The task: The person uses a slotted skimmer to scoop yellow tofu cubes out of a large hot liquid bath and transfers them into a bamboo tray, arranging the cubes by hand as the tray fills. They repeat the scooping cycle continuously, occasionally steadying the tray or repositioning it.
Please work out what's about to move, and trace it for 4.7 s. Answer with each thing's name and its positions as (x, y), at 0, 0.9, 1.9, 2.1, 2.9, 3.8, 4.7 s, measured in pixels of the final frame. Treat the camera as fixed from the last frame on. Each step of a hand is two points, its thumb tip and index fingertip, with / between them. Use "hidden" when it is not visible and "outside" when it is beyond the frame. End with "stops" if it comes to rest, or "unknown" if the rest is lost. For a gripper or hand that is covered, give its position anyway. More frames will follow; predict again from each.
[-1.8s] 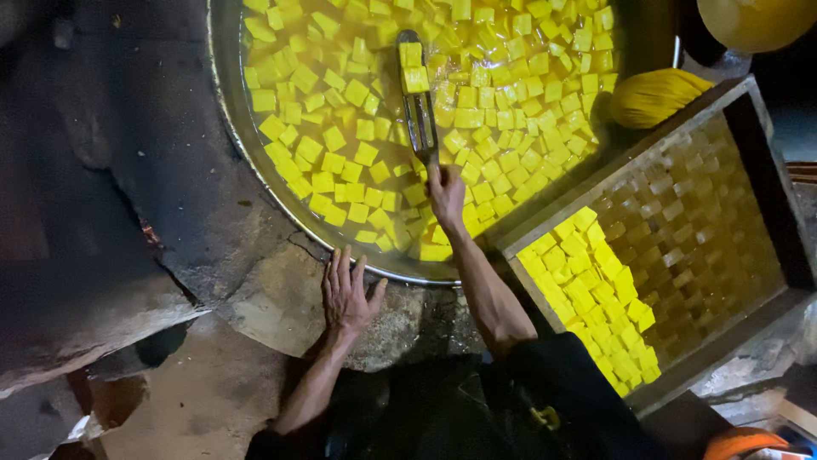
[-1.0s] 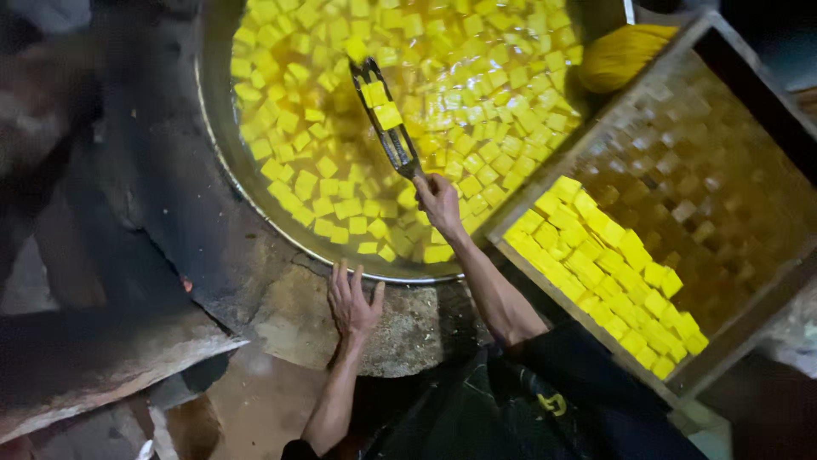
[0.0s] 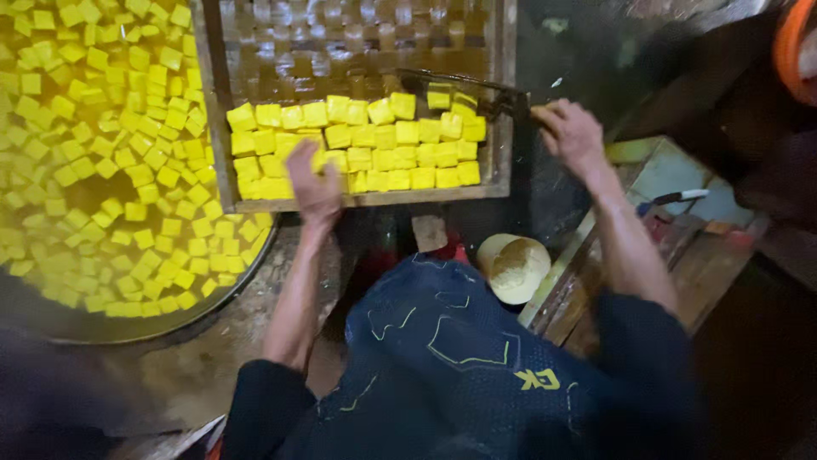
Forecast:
slotted metal skimmer: (479, 96) (514, 95) (190, 192) (153, 185) (511, 129) (574, 144) (216, 211)
scoop of yellow tofu cubes: hidden hidden hidden (121, 150) (478, 75) (466, 108) hidden
left hand: (333, 163)/(316, 145) (410, 149)/(407, 123) (247, 271)/(215, 272) (248, 275)/(218, 276) (273, 202)/(257, 188) (385, 211)/(383, 201) (221, 280)/(193, 284)
right hand: (542, 133)/(538, 111) (560, 163)/(567, 142) (209, 206)/(231, 215) (190, 204)/(208, 213) (518, 206)/(534, 193) (565, 221)/(559, 224) (249, 218)/(276, 218)

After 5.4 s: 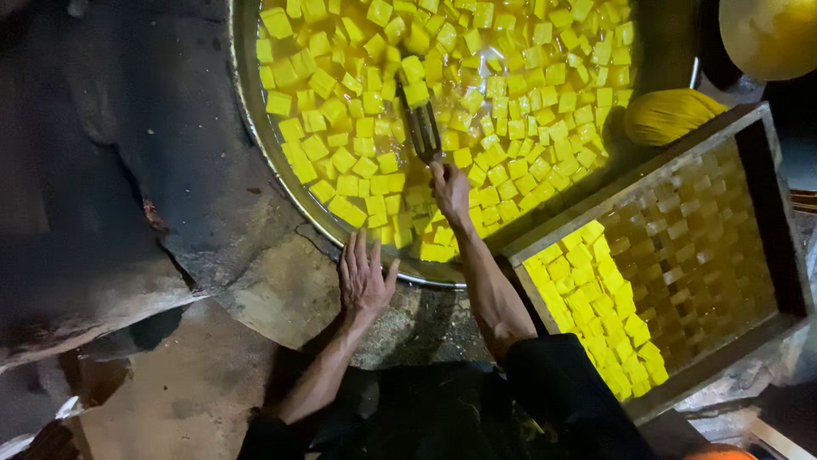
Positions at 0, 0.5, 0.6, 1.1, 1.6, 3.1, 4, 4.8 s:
slotted metal skimmer: (423, 121) (437, 188) (438, 197) (453, 162) (459, 140) (629, 266) (468, 165) (399, 111)
scoop of yellow tofu cubes: (414, 82) (441, 190) (439, 199) (455, 157) (465, 123) (598, 249) (599, 242) (599, 242)
left hand: (396, 263)/(375, 239) (394, 262)/(373, 239) (393, 263)/(373, 241) (389, 267)/(369, 242) (383, 264)/(366, 244) (571, 222)/(601, 205) (367, 246)/(349, 220) (378, 262)/(358, 236)
right hand: (429, 157)/(432, 175) (442, 232)/(437, 247) (437, 230)/(432, 246) (443, 185)/(441, 198) (449, 164)/(447, 175) (611, 336)/(625, 324) (473, 236)/(466, 242) (406, 159)/(406, 171)

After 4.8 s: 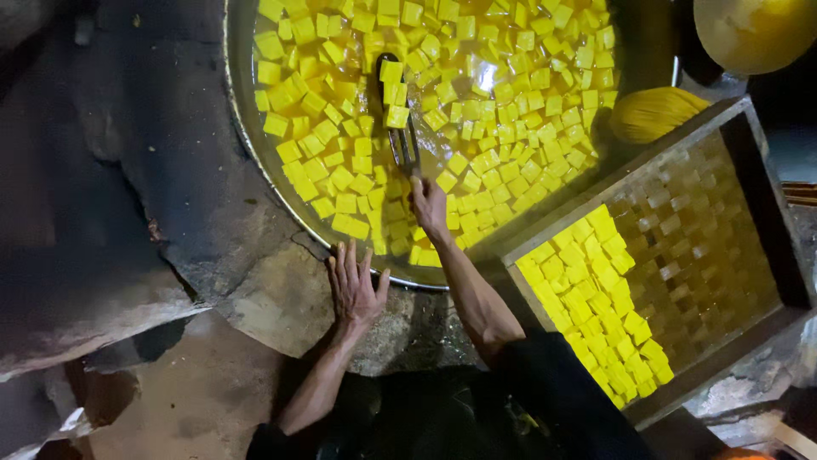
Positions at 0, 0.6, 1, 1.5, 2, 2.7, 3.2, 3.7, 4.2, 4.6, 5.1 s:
slotted metal skimmer: (402, 128) (425, 167) (518, 152) (642, 307) (654, 326) (651, 380) (660, 400) (657, 390) (481, 222) (450, 203) (423, 166)
scoop of yellow tofu cubes: (394, 95) (430, 146) (531, 122) (654, 301) (629, 301) (630, 301) (628, 300) (636, 303) hidden hidden hidden
left hand: (387, 272)/(367, 248) (380, 273)/(362, 251) (357, 270)/(342, 252) (418, 263)/(415, 247) (575, 282)/(588, 265) (611, 287)/(627, 283) (630, 317)/(648, 310) (618, 309)/(654, 300) (399, 260)/(381, 237) (393, 288)/(369, 263) (396, 295)/(373, 269)
right hand: (411, 172)/(411, 184) (418, 194)/(414, 207) (497, 226)/(488, 227) (635, 362)/(648, 360) (650, 386)/(665, 378) (654, 448)/(667, 442) outside (629, 458)/(636, 450) (510, 295)/(508, 294) (458, 227)/(468, 232) (438, 197)/(453, 199)

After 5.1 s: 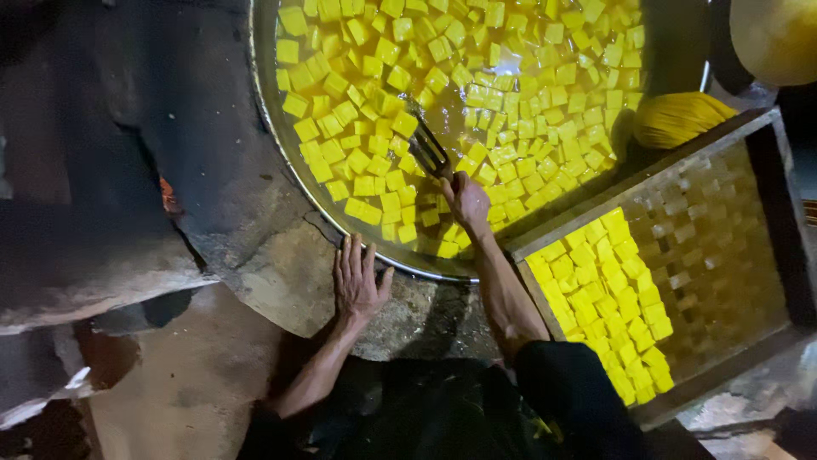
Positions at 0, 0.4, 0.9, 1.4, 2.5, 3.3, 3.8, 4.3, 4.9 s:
slotted metal skimmer: (428, 147) (415, 161) (422, 137) (509, 163) (660, 403) (654, 389) (633, 410) (639, 386) (460, 184)
wood-framed woven bamboo tray: (664, 266) (664, 266) (664, 266) (664, 266) (664, 266) (622, 293) (619, 288) (633, 306) (667, 289)
scoop of yellow tofu cubes: hidden (402, 130) (416, 105) (500, 120) (621, 323) (618, 309) hidden hidden hidden
left hand: (391, 270)/(370, 243) (388, 272)/(368, 246) (384, 274)/(364, 248) (351, 253)/(332, 232) (632, 349)/(659, 343) (488, 209)/(458, 190) (516, 194)/(512, 178) (522, 179)/(501, 150) (394, 230)/(373, 198)
right hand: (440, 179)/(455, 182) (441, 207)/(442, 219) (428, 174)/(435, 180) (518, 250)/(513, 248) (600, 418)/(598, 419) (592, 390)/(587, 381) (567, 402)/(579, 394) (585, 426)/(590, 427) (479, 232)/(483, 237)

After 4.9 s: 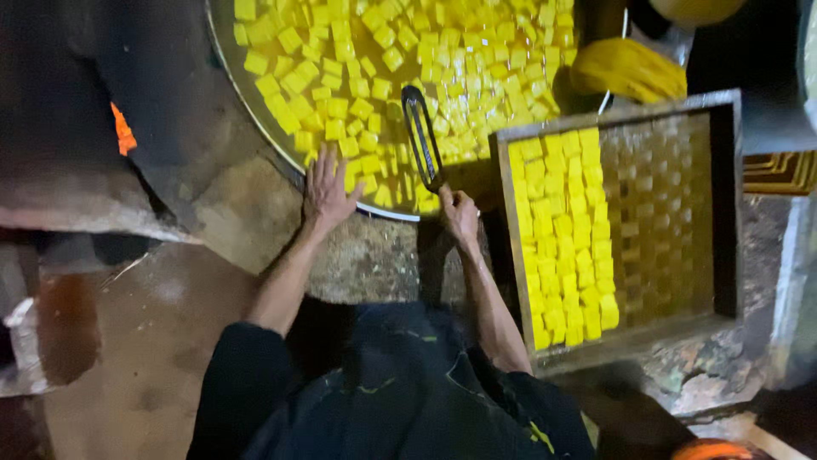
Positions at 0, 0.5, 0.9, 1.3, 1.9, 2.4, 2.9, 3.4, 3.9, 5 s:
slotted metal skimmer: (424, 143) (400, 66) (378, 50) (404, 102) (430, 39) (612, 216) (597, 217) (583, 193) (424, 68) (358, 65)
scoop of yellow tofu cubes: hidden (385, 41) (366, 21) (403, 93) (431, 17) (619, 193) (597, 181) (599, 166) stops
left hand: (362, 183)/(342, 154) (367, 204)/(348, 182) (365, 201)/(346, 179) (365, 200)/(346, 179) (345, 197)/(332, 180) (407, 165)/(406, 148) (589, 165)/(618, 148) (528, 180)/(548, 168) (354, 193)/(336, 170) (363, 196)/(346, 180)
right hand: (443, 186)/(448, 196) (411, 92)/(425, 110) (392, 86)/(399, 101) (409, 136)/(418, 154) (434, 113)/(424, 124) (602, 262)/(605, 270) (581, 272)/(593, 274) (582, 230)/(577, 230) (426, 98)/(439, 108) (371, 94)/(375, 114)

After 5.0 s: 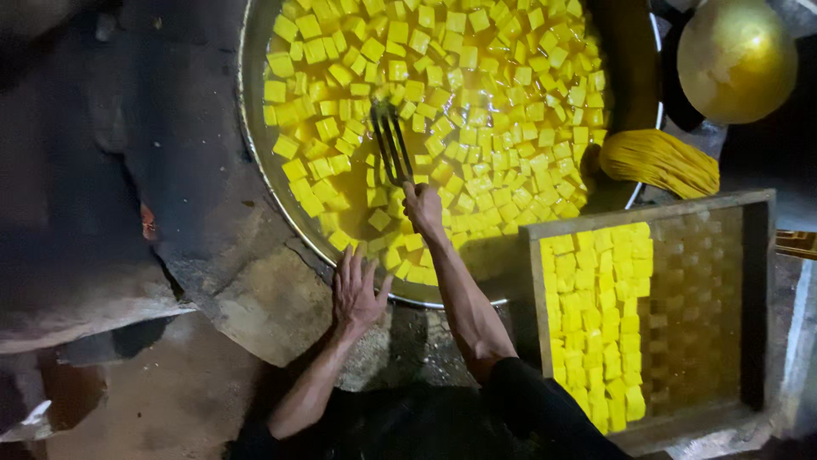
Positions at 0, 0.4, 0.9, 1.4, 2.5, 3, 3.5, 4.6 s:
slotted metal skimmer: (392, 147) (389, 116) (409, 73) (567, 370) outside outside (620, 375) (420, 203)
broken yellow tofu piece: hidden hidden (394, 13) (561, 307) (638, 429) (616, 427) hidden hidden
left hand: (390, 278)/(374, 259) (389, 281)/(373, 262) (380, 280)/(366, 264) (356, 275)/(352, 265) (607, 427)/(625, 422) (610, 428)/(628, 430) (447, 268)/(455, 255) (394, 290)/(378, 269)
right hand: (404, 177)/(405, 193) (393, 140)/(396, 150) (427, 141)/(423, 144) (549, 445)/(553, 441) outside outside (577, 430)/(564, 430) (414, 222)/(407, 234)

